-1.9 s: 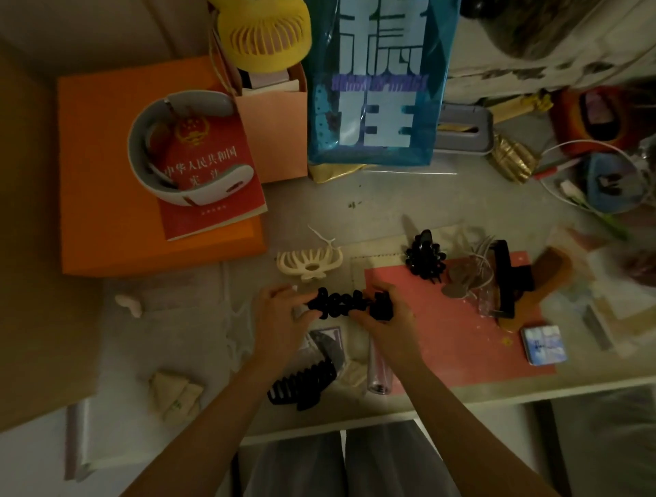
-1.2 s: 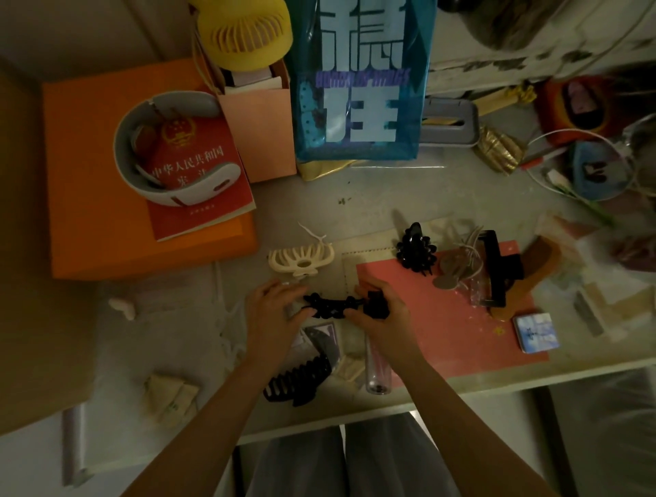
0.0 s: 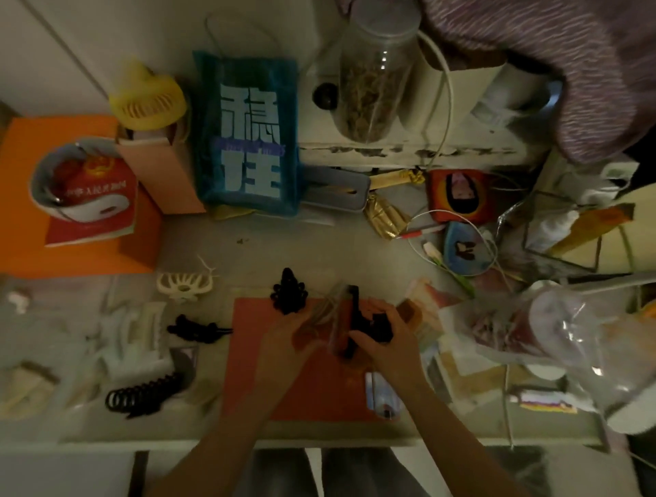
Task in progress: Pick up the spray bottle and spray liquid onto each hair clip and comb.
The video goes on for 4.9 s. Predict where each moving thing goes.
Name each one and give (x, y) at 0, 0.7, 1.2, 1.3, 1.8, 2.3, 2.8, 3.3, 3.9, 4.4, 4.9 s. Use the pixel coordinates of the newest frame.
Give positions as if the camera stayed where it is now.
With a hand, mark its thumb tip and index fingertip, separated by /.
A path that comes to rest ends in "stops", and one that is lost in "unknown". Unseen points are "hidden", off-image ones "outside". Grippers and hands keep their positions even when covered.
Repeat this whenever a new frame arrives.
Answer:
clear spray bottle with black pump: (383, 371) (397, 374) (389, 382) (388, 383) (376, 380) (384, 337) (397, 290) (490, 125) hidden hidden hidden
beige rounded claw clip: (320, 318) (314, 316) (305, 323) (305, 324) (313, 323) (328, 278) (322, 191) outside hidden hidden hidden
left hand: (324, 330)/(322, 303) (317, 328)/(317, 313) (308, 336)/(305, 324) (308, 335)/(305, 324) (307, 336)/(310, 327) (315, 298)/(330, 294) (291, 217)/(305, 210) unknown
right hand: (350, 331)/(364, 304) (364, 337)/(377, 310) (358, 341)/(369, 314) (356, 342)/(368, 315) (341, 338)/(357, 305) (336, 286)/(368, 226) (328, 220)/(387, 102) unknown

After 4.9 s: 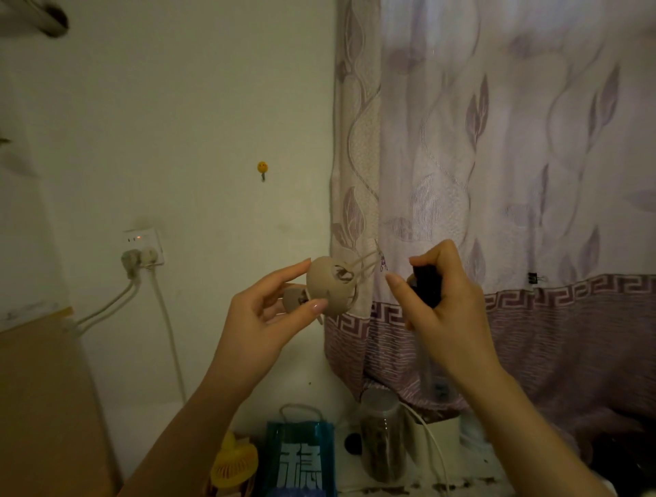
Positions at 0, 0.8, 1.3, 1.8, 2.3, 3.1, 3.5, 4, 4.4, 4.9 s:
clear spray bottle with black pump: (433, 336) (444, 353) (442, 362) (433, 408) (426, 457) outside outside outside outside outside
beige rounded claw clip: (331, 285) (336, 291) (342, 309) (348, 356) (349, 401) outside outside outside outside outside
left hand: (321, 308)/(314, 262) (322, 311)/(314, 266) (327, 327)/(321, 283) (331, 371)/(328, 327) (330, 416)/(326, 372) outside outside outside outside outside
right hand: (391, 274)/(414, 276) (409, 286)/(432, 293) (409, 308)/(427, 260) (390, 361)/(395, 300) (379, 405)/(383, 354) outside outside outside outside outside

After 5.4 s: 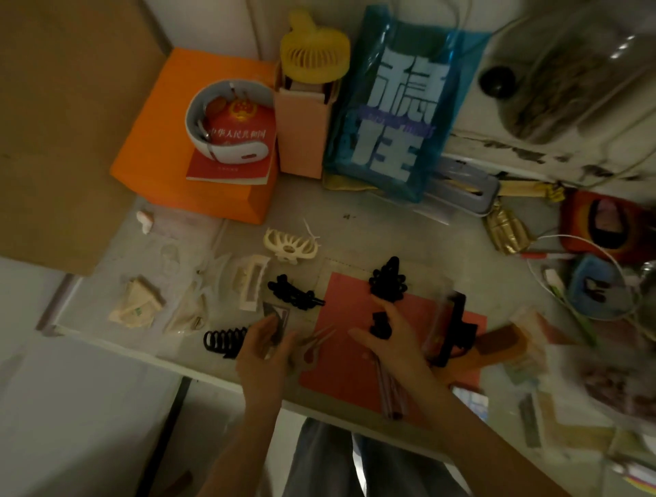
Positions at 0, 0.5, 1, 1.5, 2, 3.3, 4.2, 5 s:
clear spray bottle with black pump: (388, 371) (456, 373) (482, 370) (480, 365) (501, 350) outside hidden hidden
black jeweled flower hair clip: (387, 281) (387, 281) (391, 284) (391, 288) (448, 266) hidden hidden hidden
left hand: (294, 331)/(279, 316) (395, 304)/(374, 268) (404, 269)/(395, 248) (397, 267)/(399, 263) (446, 240)/(451, 232) outside unknown
right hand: (350, 328)/(368, 293) (419, 320)/(443, 286) (449, 319)/(468, 293) (448, 311)/(469, 284) (470, 292)/(494, 253) unknown

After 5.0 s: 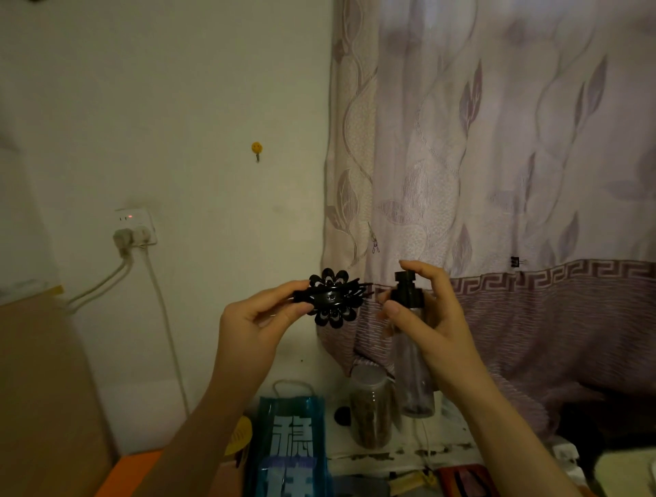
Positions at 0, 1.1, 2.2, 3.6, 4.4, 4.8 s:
clear spray bottle with black pump: (412, 346) (414, 346) (412, 365) (399, 399) (400, 393) (403, 389)
black jeweled flower hair clip: (334, 297) (338, 295) (329, 300) (345, 360) (349, 346) (340, 335)
left hand: (306, 307)/(309, 280) (310, 304)/(311, 276) (303, 308)/(304, 283) (319, 360)/(322, 328) (331, 368)/(325, 311) (317, 340)/(310, 315)
right hand: (388, 308)/(398, 265) (384, 295)/(404, 284) (393, 309)/(410, 302) (364, 370)/(378, 312) (374, 345)/(374, 313) (372, 338)/(386, 299)

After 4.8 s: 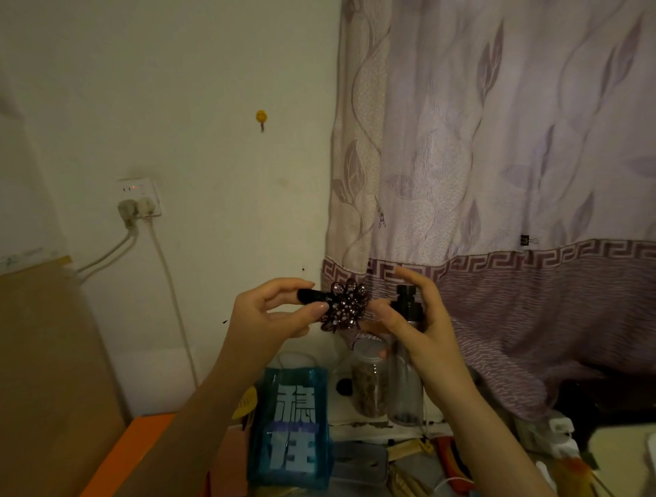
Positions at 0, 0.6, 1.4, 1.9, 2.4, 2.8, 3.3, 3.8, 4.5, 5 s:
clear spray bottle with black pump: (406, 359) (411, 366) (395, 416) (374, 491) outside outside outside outside outside outside
black jeweled flower hair clip: (344, 304) (334, 304) (335, 368) (325, 455) outside outside outside outside outside outside
left hand: (322, 308)/(315, 285) (304, 296)/(308, 289) (306, 361)/(312, 363) (300, 447)/(304, 453) outside outside outside outside outside outside
right hand: (377, 308)/(393, 271) (379, 311)/(394, 303) (353, 394)/(374, 325) (326, 480)/(339, 407) outside/(307, 476) outside outside outside outside outside

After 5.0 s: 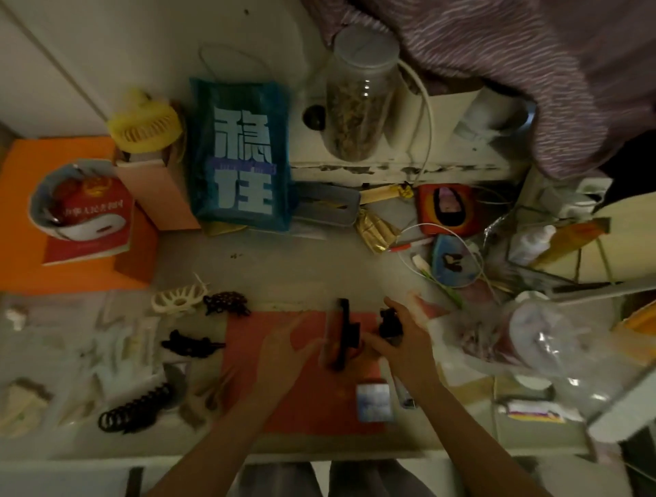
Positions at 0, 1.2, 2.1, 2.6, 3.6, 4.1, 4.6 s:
clear spray bottle with black pump: (398, 361) (425, 378) (425, 332) (476, 282) hidden hidden hidden
black and clear rectangular claw clip: (342, 334) (340, 329) (351, 268) (371, 218) outside hidden hidden
left hand: (359, 348)/(343, 321) (346, 355)/(328, 331) (358, 311)/(327, 250) (384, 227)/(324, 49) unknown
right hand: (363, 334)/(383, 300) (387, 348)/(401, 316) (369, 286)/(397, 231) (411, 225)/(434, 157) unknown

